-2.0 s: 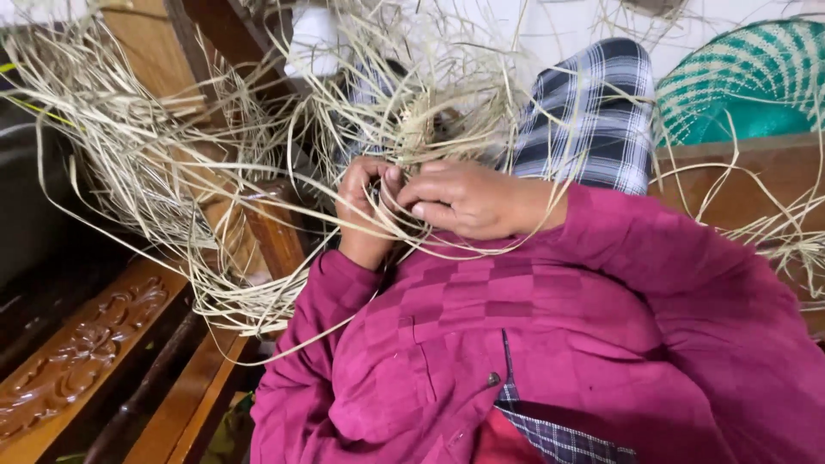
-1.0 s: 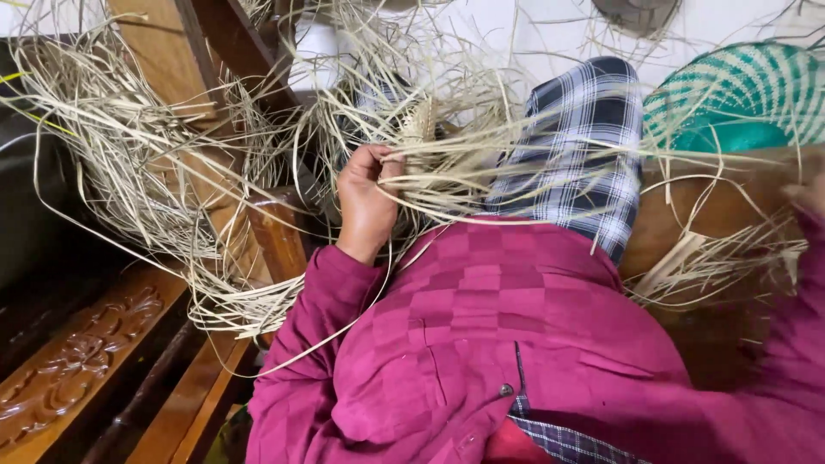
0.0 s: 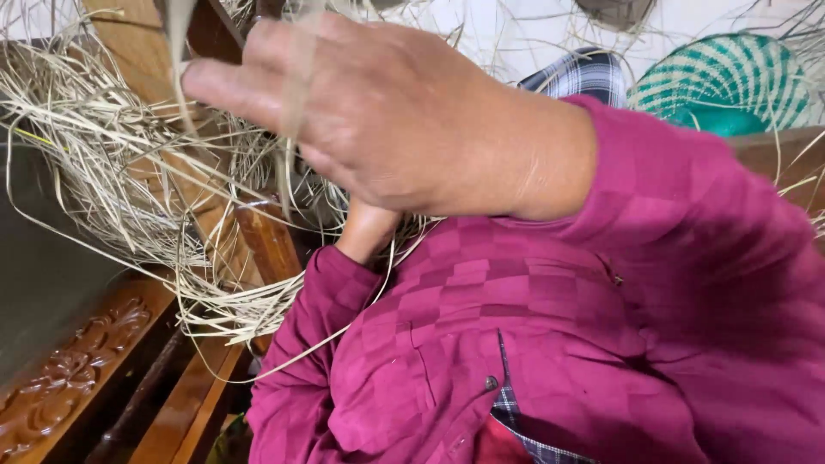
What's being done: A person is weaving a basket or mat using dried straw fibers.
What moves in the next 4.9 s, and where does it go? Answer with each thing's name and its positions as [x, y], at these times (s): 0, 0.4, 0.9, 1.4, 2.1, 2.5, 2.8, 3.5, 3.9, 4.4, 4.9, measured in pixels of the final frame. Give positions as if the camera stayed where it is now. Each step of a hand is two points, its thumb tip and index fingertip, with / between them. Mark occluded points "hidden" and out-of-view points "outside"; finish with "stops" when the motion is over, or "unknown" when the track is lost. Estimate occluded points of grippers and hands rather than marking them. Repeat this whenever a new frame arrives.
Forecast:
partly woven straw basket with long loose strands: [406, 146] [407, 155] [426, 151] [427, 141] [423, 161] stops
left hand: [415, 163]/[415, 163] [385, 145]/[394, 154] [343, 140]/[411, 161] [433, 165]/[419, 162] [433, 170]/[424, 176] [432, 172]/[424, 178] [434, 170]/[426, 178] [431, 171]/[421, 180] [433, 165]/[424, 171] [429, 168]/[425, 168] [425, 174]/[421, 169]
right hand: [348, 217]/[215, 51] [445, 168]/[453, 159] [444, 182]/[468, 181] [435, 194]/[452, 189] [433, 142]/[411, 153] [413, 152]/[409, 154] [422, 150]/[418, 160] [410, 157]/[408, 159] [426, 141]/[413, 147] [415, 155]/[412, 156] [423, 154]/[417, 158]

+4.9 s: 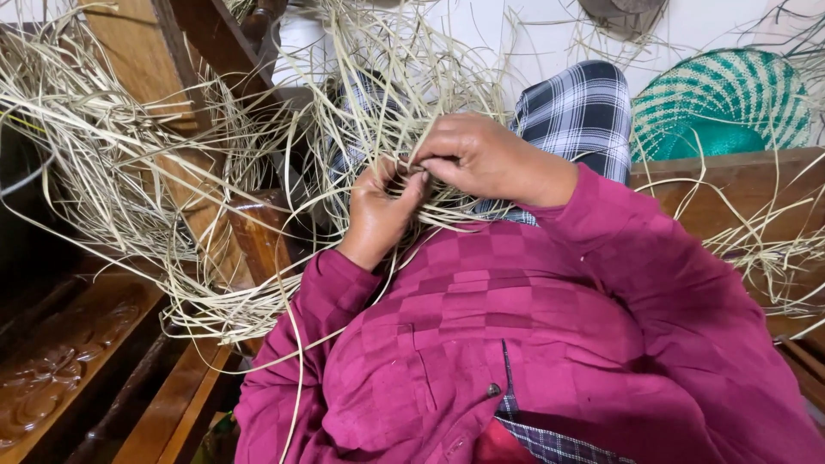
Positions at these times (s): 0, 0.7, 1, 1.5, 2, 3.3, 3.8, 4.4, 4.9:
partly woven straw basket with long loose strands: [423, 170] [429, 152] [432, 152] [431, 155] [430, 155] [427, 182] [420, 175] [411, 157] [421, 168]
left hand: [423, 180]/[419, 175] [417, 161]/[416, 178] [432, 173]/[422, 175] [421, 171]/[416, 174] [423, 169]/[421, 172] [415, 179]/[415, 178] [394, 179]/[387, 162] [342, 366]/[352, 330] [385, 186]/[379, 192]
right hand: [421, 161]/[415, 165] [421, 193]/[413, 187] [414, 222]/[401, 204] [394, 283]/[383, 262] [384, 305]/[361, 280] [426, 174]/[422, 166] [419, 159]/[429, 159] [423, 134]/[429, 135] [425, 151]/[429, 147]

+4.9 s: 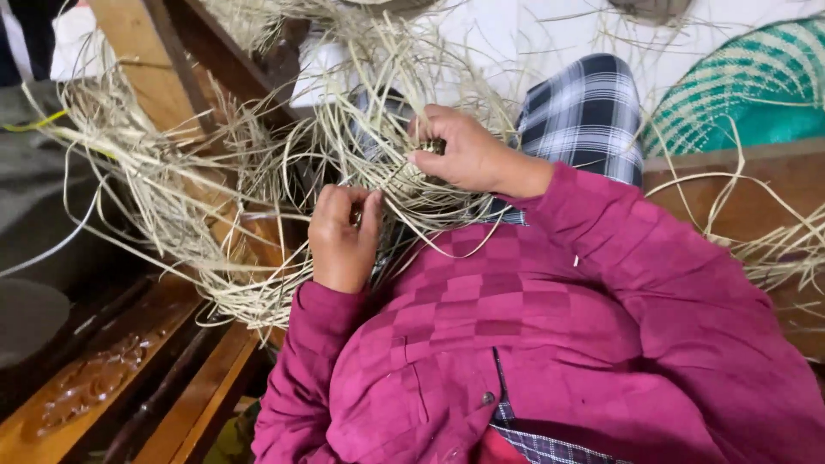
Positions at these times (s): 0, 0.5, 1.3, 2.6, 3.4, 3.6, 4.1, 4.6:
left hand: [374, 192]/[366, 199] [389, 191]/[385, 198] [400, 180]/[401, 178] [403, 179]/[402, 178] [405, 179]/[402, 183] [402, 179]/[402, 185] [409, 184]/[408, 193] [405, 179]/[406, 184]
right hand: [412, 158]/[416, 154] [411, 163]/[418, 164] [412, 161]/[415, 159] [437, 171]/[449, 162] [400, 195]/[385, 192] [419, 189]/[396, 169] [400, 176]/[401, 177] [407, 207]/[407, 191]

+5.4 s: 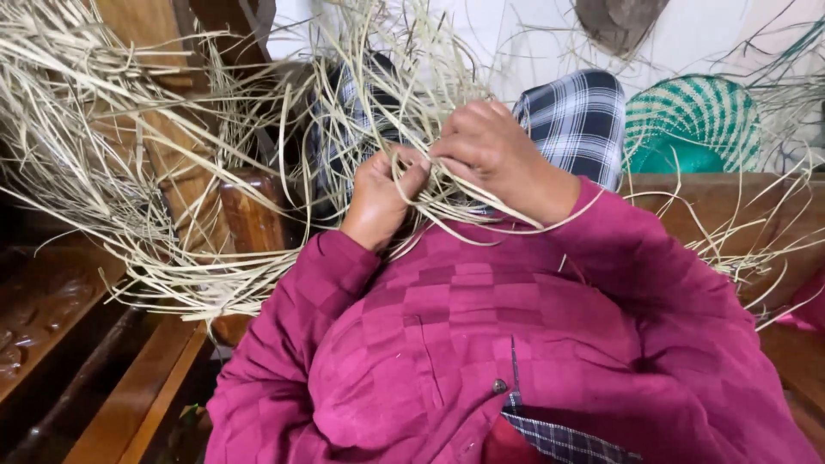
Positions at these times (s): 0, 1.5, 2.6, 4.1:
partly woven straw basket with long loose strands: [438, 150] [434, 146] [436, 144] [437, 128]
left hand: [433, 162]/[427, 164] [432, 149]/[434, 151] [444, 144]/[431, 143] [415, 138]/[417, 141]
right hand: [436, 154]/[434, 148] [437, 147]/[427, 137] [449, 145]/[443, 145] [606, 205]/[583, 223]

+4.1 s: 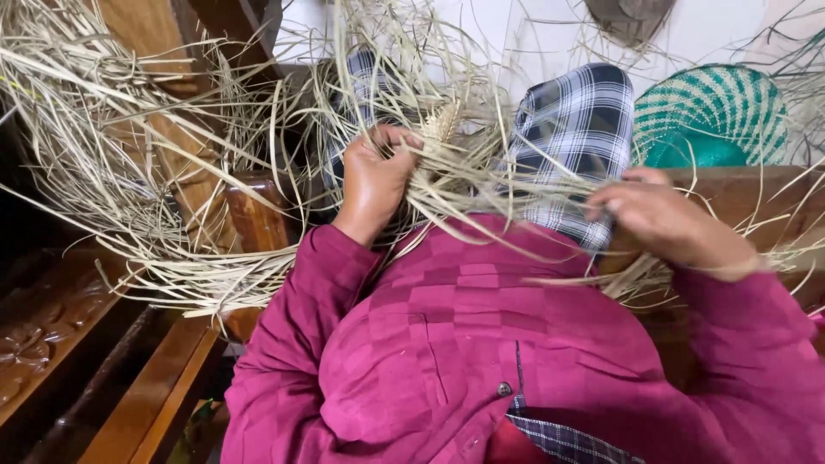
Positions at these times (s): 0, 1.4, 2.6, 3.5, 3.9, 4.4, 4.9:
partly woven straw basket with long loose strands: [437, 131] [435, 164] [423, 177] [411, 174] [413, 176] [419, 166] [418, 163]
left hand: [416, 141]/[417, 145] [425, 181]/[418, 176] [409, 186]/[405, 181] [408, 190]/[407, 184] [408, 191]/[409, 189] [406, 181]/[406, 179] [412, 181]/[412, 182]
right hand: [611, 204]/[590, 222] [444, 166]/[441, 161] [429, 201]/[420, 171] [410, 189]/[407, 185] [413, 191]/[403, 183] [416, 196]/[409, 185] [416, 178]/[412, 174]

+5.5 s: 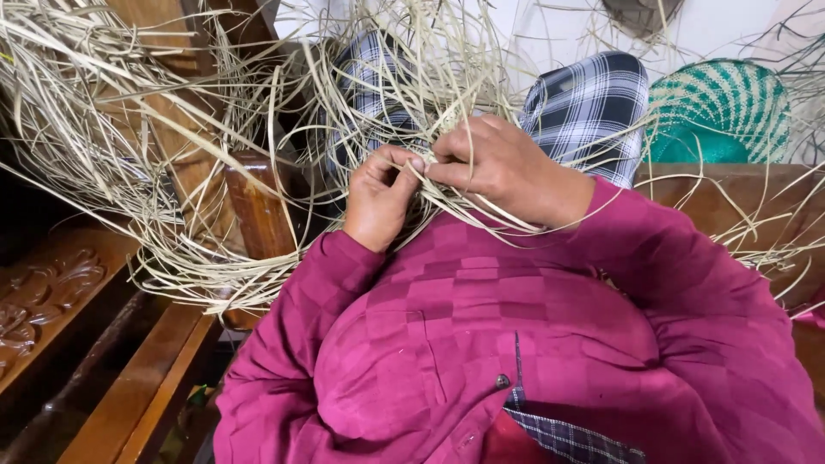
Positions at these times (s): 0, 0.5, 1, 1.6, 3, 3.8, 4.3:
partly woven straw basket with long loose strands: [437, 139] [429, 152] [427, 152] [428, 147] [436, 112] [435, 118] [439, 126]
left hand: [419, 162]/[422, 166] [420, 163]/[419, 170] [426, 161]/[426, 162] [422, 169]/[418, 172] [405, 143]/[408, 146] [398, 132]/[403, 148] [412, 128]/[366, 89]
right hand: [439, 179]/[432, 169] [422, 172]/[422, 163] [429, 151]/[426, 151] [421, 177]/[413, 158] [697, 199]/[681, 187] [438, 181]/[453, 158] [442, 185]/[453, 170]

